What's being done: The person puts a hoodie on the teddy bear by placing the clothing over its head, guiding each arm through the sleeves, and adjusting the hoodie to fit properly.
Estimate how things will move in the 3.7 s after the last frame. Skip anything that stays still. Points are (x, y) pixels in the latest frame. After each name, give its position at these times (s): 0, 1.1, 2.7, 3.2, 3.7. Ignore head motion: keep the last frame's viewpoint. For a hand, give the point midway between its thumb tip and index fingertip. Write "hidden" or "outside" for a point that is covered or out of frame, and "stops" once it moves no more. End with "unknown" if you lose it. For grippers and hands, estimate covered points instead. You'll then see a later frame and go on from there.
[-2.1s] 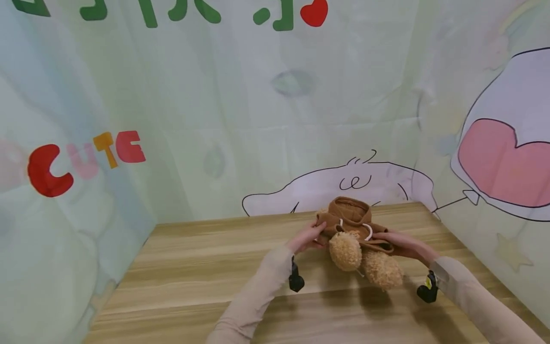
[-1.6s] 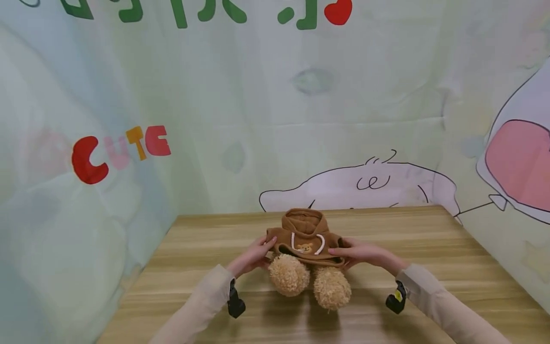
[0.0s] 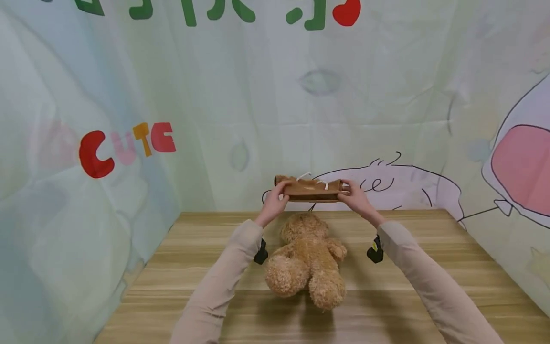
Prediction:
small brown hoodie: (310, 190) (304, 202) (283, 209) hidden hidden
left hand: (280, 191) (275, 205) (284, 216) unknown
right hand: (327, 191) (317, 197) (319, 214) (328, 211) (315, 212)

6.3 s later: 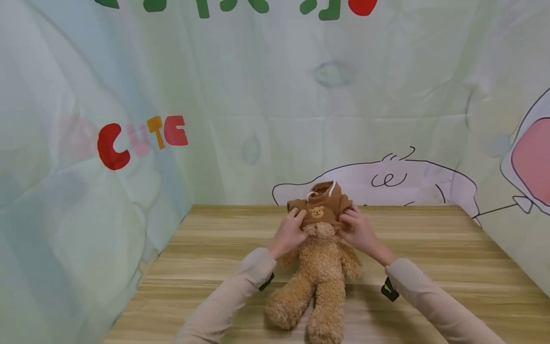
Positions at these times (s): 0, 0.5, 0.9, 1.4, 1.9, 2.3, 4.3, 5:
small brown hoodie: (321, 206) (317, 208) (315, 209) (321, 197) (311, 193) (328, 200) (334, 206) (333, 211)
tan teddy bear: (320, 265) (323, 263) (324, 268) (327, 264) (328, 246) (329, 264) (325, 264) (324, 269)
left hand: (295, 225) (294, 224) (288, 225) (293, 217) (300, 209) (304, 215) (295, 207) (316, 220)
right hand: (325, 224) (324, 226) (328, 226) (336, 216) (335, 210) (340, 219) unknown

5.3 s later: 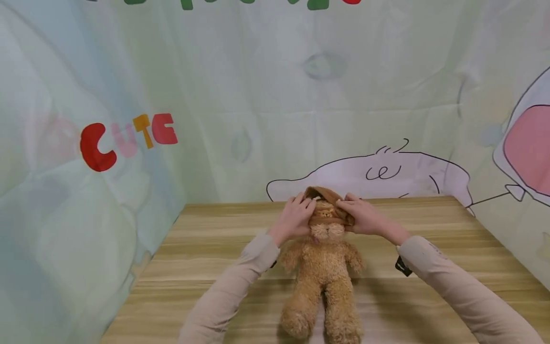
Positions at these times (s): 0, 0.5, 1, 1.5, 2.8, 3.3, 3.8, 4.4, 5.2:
small brown hoodie: (326, 208) (323, 216) (321, 224) (315, 231) (297, 202) (322, 220) (346, 237) (326, 225) (322, 223)
tan teddy bear: (323, 268) (322, 268) (321, 265) (322, 263) (314, 252) (333, 254) (328, 263) (330, 270) (324, 267)
left hand: (304, 216) (300, 224) (303, 229) (298, 235) unknown
right hand: (328, 221) (322, 228) (321, 229) (315, 236) (317, 207) (323, 214) (320, 222) (327, 229) (318, 224)

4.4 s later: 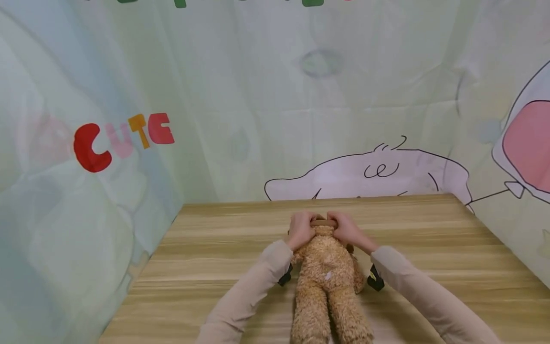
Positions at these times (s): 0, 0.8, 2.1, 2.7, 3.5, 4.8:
small brown hoodie: (323, 224) (320, 222) (322, 227) (324, 226) (325, 231) (319, 235)
left hand: (306, 223) (303, 220) (298, 226) (303, 227) (303, 229) (295, 238)

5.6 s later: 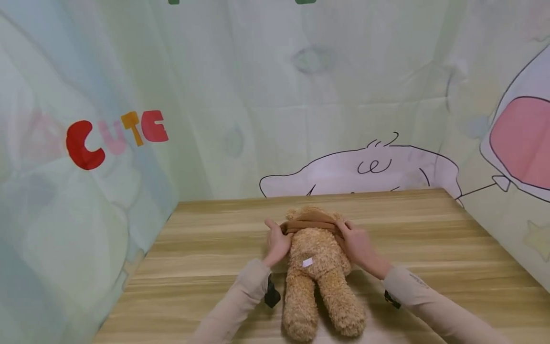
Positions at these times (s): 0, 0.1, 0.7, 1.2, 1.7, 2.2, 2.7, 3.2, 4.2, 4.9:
small brown hoodie: (311, 222) (311, 222) (312, 219) (307, 208) (311, 210) (311, 211) (313, 210) (311, 210) (314, 229) (309, 223)
tan teddy bear: (316, 257) (316, 256) (317, 252) (321, 240) (316, 241) (316, 244) (316, 244) (318, 243) (319, 254) (314, 249)
left hand: (274, 225) (275, 228) (281, 229) (280, 228) (284, 229) (282, 233) (282, 228) (295, 235) (286, 233) (278, 239)
right hand: (322, 226) (323, 228) (330, 227) (330, 229) (325, 234) (327, 239) (323, 231) (314, 229) (328, 235) (324, 233)

